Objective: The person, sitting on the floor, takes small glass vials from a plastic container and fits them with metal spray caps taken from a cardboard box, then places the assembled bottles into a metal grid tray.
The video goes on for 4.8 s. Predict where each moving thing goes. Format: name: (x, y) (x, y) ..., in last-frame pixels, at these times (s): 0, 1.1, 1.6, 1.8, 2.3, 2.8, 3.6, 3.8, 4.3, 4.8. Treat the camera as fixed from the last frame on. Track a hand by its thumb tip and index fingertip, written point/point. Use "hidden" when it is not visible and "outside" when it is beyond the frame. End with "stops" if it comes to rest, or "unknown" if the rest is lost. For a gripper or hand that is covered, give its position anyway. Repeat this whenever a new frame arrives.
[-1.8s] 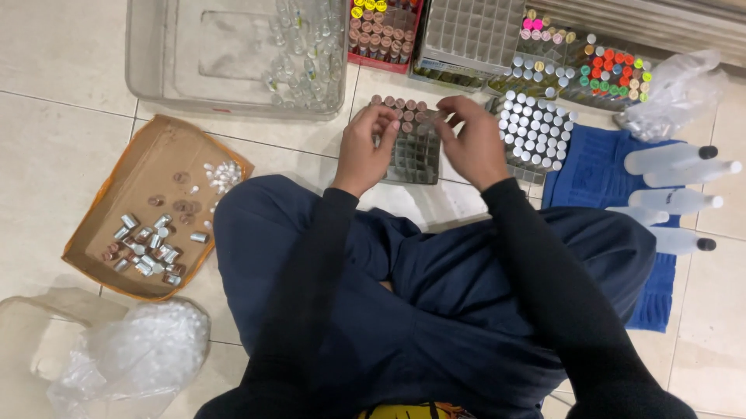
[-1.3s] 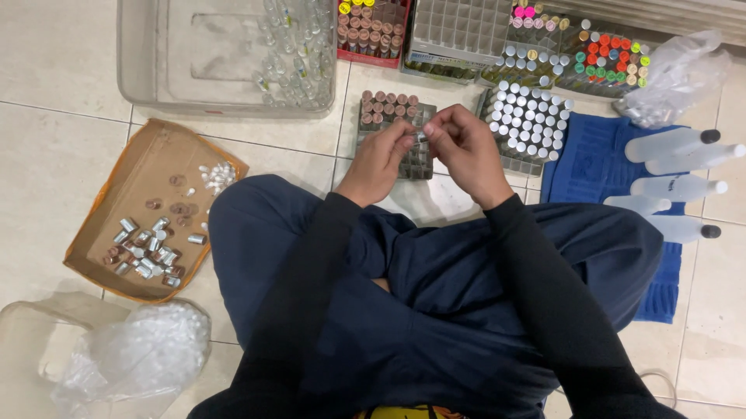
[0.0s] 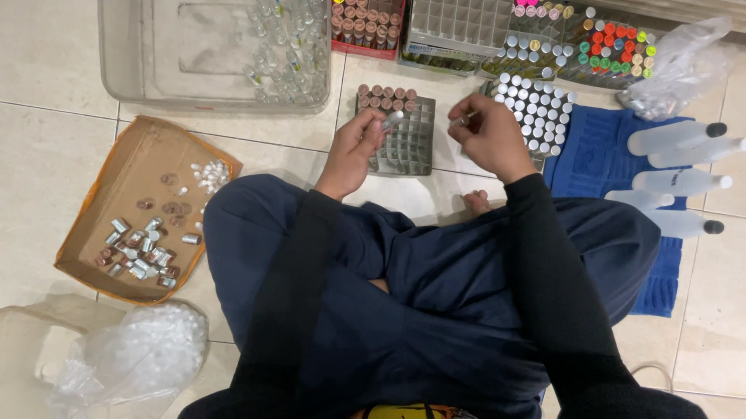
small glass vial: (384, 123) (396, 124) (397, 130) (398, 132) (401, 132) (386, 143) (386, 138) (355, 143) (225, 135) (104, 242)
white plastic vial plug: (397, 116) (419, 122) (420, 127) (421, 131) hidden hidden hidden hidden (308, 122) hidden
left hand: (376, 119)/(390, 132) (405, 120)/(410, 114) (408, 127)/(413, 124) (408, 127)/(414, 127) (396, 114)/(406, 145) (382, 122)/(386, 161) (372, 121)/(383, 160) (350, 128)/(359, 152) (206, 126)/(226, 127) (105, 236)/(108, 234)
right hand: (456, 132)/(452, 119) (427, 127)/(419, 113) (422, 133)/(418, 120) (422, 135)/(418, 123) (419, 112)/(402, 118) (397, 128)/(392, 144) (403, 126)/(404, 143) (451, 109)/(442, 107) (312, 127)/(307, 119) (195, 187)/(186, 186)

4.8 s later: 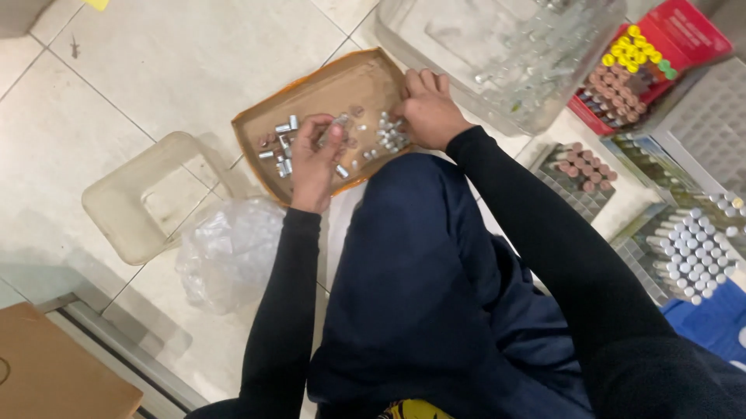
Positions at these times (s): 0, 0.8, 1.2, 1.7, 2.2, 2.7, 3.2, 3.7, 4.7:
small glass vial: (330, 129) (535, 143) (584, 166) (579, 178) (589, 189) (590, 193) (592, 191) (587, 177) (584, 13)
copper-topped metal cap: hidden hidden (619, 242) (633, 233) (621, 208) (617, 208) (629, 208) hidden hidden
left hand: (338, 125)/(334, 124) (553, 143)/(553, 144) (596, 174)/(594, 160) (588, 165)/(589, 179) (601, 203)/(606, 183) (602, 211)/(606, 191) (603, 197)/(602, 187) (592, 162)/(594, 165) (512, 102)/(524, 107)
right hand: (399, 127)/(392, 122) (553, 152)/(553, 132) (637, 242)/(640, 224) (632, 242)/(629, 232) (610, 216)/(627, 198) (605, 216)/(623, 197) (619, 212)/(637, 195) (611, 178)/(611, 169) (599, 18)/(591, 8)

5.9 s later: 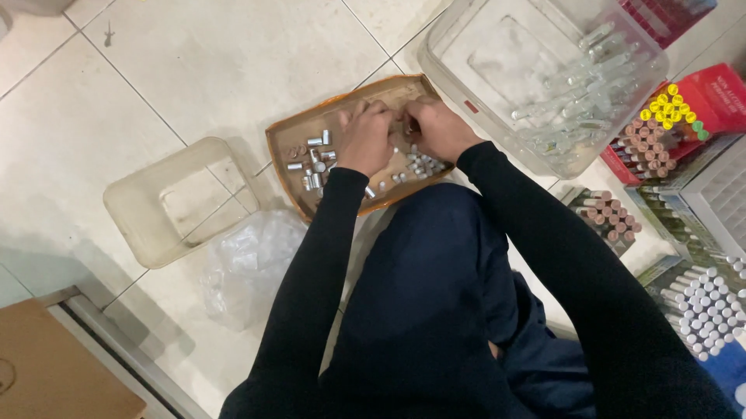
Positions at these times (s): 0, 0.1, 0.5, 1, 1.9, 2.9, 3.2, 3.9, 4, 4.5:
copper-topped metal cap: hidden hidden hidden hidden hidden hidden hidden (648, 252) (654, 254) (668, 255)
left hand: (392, 136)/(399, 119) (394, 136)/(399, 127) (391, 130)/(389, 129) (388, 126)/(389, 115) (387, 160)/(392, 161) (587, 190)/(590, 186) (588, 198)/(593, 191) (625, 241)/(634, 240) (621, 233)/(626, 239) (628, 237)/(629, 240)
right hand: (409, 136)/(413, 125) (406, 136)/(409, 125) (398, 142)/(398, 127) (419, 135)/(418, 131) (468, 133)/(467, 130) (606, 230)/(618, 225) (606, 216)/(627, 216) (650, 247)/(652, 248) (641, 250)/(651, 252) (638, 264)/(690, 220)

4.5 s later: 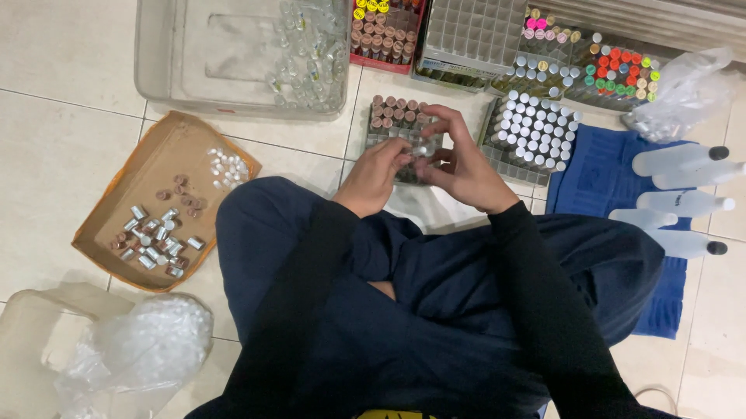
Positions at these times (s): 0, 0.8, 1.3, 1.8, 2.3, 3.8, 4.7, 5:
small glass vial: (408, 152) (377, 144) (139, 197) (76, 294) (96, 277) (396, 175) stops
copper-topped metal cap: (431, 148) (451, 180) (317, 136) hidden hidden hidden hidden hidden
white plastic vial plug: (422, 150) (384, 136) (139, 177) (70, 278) (92, 262) (412, 174) hidden hidden
left hand: (404, 152)/(414, 151) (371, 143)/(385, 152) (140, 186)/(157, 179) (81, 288)/(73, 276) (103, 274)/(95, 261) (402, 177)/(406, 168) (392, 167)/(400, 193) (394, 170)/(403, 199)
right hand: (419, 170)/(421, 110) (459, 174)/(456, 165) (310, 142)/(311, 131) (144, 227)/(135, 227) (140, 235)/(126, 226) (412, 177)/(409, 169) (414, 164)/(401, 173) (408, 165)/(399, 185)

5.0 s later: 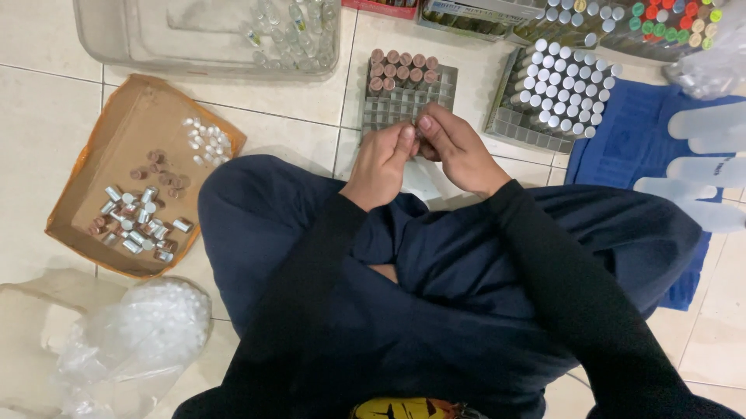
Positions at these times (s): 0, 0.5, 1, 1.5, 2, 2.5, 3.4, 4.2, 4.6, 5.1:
small glass vial: (411, 134) (415, 130) (329, 119) (97, 207) (126, 185) outside outside hidden hidden hidden
copper-topped metal cap: hidden hidden hidden hidden hidden hidden hidden hidden (390, 90) (411, 103)
left hand: (406, 124)/(415, 156) (407, 116)/(410, 150) (320, 118)/(336, 127) (104, 207)/(100, 197) (128, 188)/(131, 171) (109, 61)/(137, 48) (161, 50)/(188, 48) (255, 65)/(258, 59) (353, 111)/(357, 106) (386, 111)/(389, 85)
right hand: (421, 117)/(410, 140) (424, 112)/(424, 126) (416, 106)/(420, 109) (178, 163)/(172, 159) (165, 164)/(120, 150) outside outside (410, 107)/(399, 84) (385, 107)/(400, 84) (413, 107)/(416, 86)

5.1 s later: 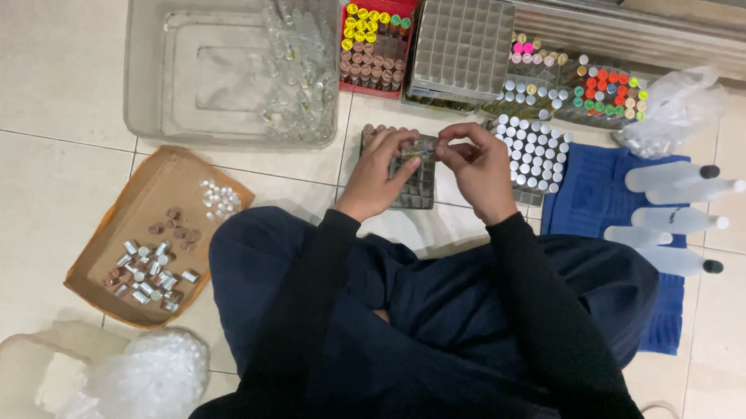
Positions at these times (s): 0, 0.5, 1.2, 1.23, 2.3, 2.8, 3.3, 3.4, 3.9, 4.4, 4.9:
small glass vial: (416, 151) (421, 157) (420, 155) (419, 155) (62, 298) (83, 301) (99, 280) (110, 271) (343, 159) (401, 159) (401, 164)
copper-topped metal cap: (436, 148) (439, 155) (438, 156) (438, 155) (150, 234) hidden hidden hidden hidden hidden hidden
white plastic vial plug: hidden hidden hidden hidden (53, 286) (78, 286) (96, 267) (113, 256) hidden hidden hidden
left hand: (416, 154)/(417, 133) (421, 156)/(429, 146) (420, 148)/(429, 152) (418, 148)/(428, 152) (68, 303)/(64, 292) (88, 303)/(85, 292) (98, 285)/(98, 270) (101, 272)/(102, 255) (338, 158)/(353, 161) (394, 145)/(402, 178) (396, 147)/(406, 181)
right hand: (437, 151)/(440, 134) (438, 151)/(433, 151) (436, 156)/(439, 128) (437, 157)/(439, 133) (157, 239)/(146, 236) (171, 246)/(163, 236) (139, 246)/(139, 238) (121, 236)/(129, 236) (359, 146)/(354, 153) (416, 143)/(411, 164) (418, 143)/(414, 164)

